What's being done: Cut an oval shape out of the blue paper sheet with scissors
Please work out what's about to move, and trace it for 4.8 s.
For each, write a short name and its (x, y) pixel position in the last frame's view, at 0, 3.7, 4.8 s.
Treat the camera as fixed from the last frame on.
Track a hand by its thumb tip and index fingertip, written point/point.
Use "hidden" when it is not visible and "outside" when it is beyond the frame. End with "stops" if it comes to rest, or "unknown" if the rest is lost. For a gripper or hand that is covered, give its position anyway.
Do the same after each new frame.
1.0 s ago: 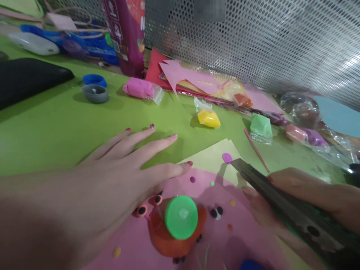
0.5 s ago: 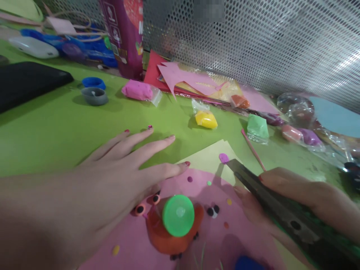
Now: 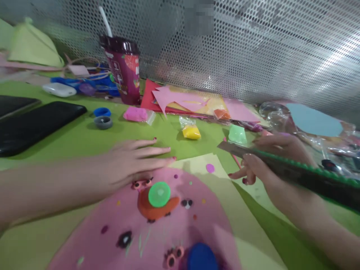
green utility knife: (298, 173) (223, 143) (222, 144)
yellow paper sheet with pink decorated circle: (155, 236) hidden (119, 221)
right hand: (243, 160)/(256, 150) (208, 149)/(214, 152) (208, 149)/(213, 154)

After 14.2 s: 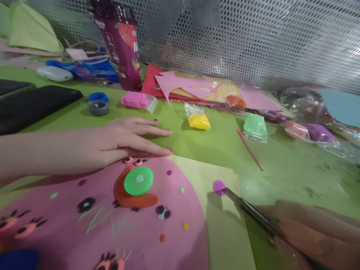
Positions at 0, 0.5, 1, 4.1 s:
left hand: (145, 140)/(167, 151) (140, 146)/(164, 150) (140, 145)/(162, 152) (143, 143)/(165, 152)

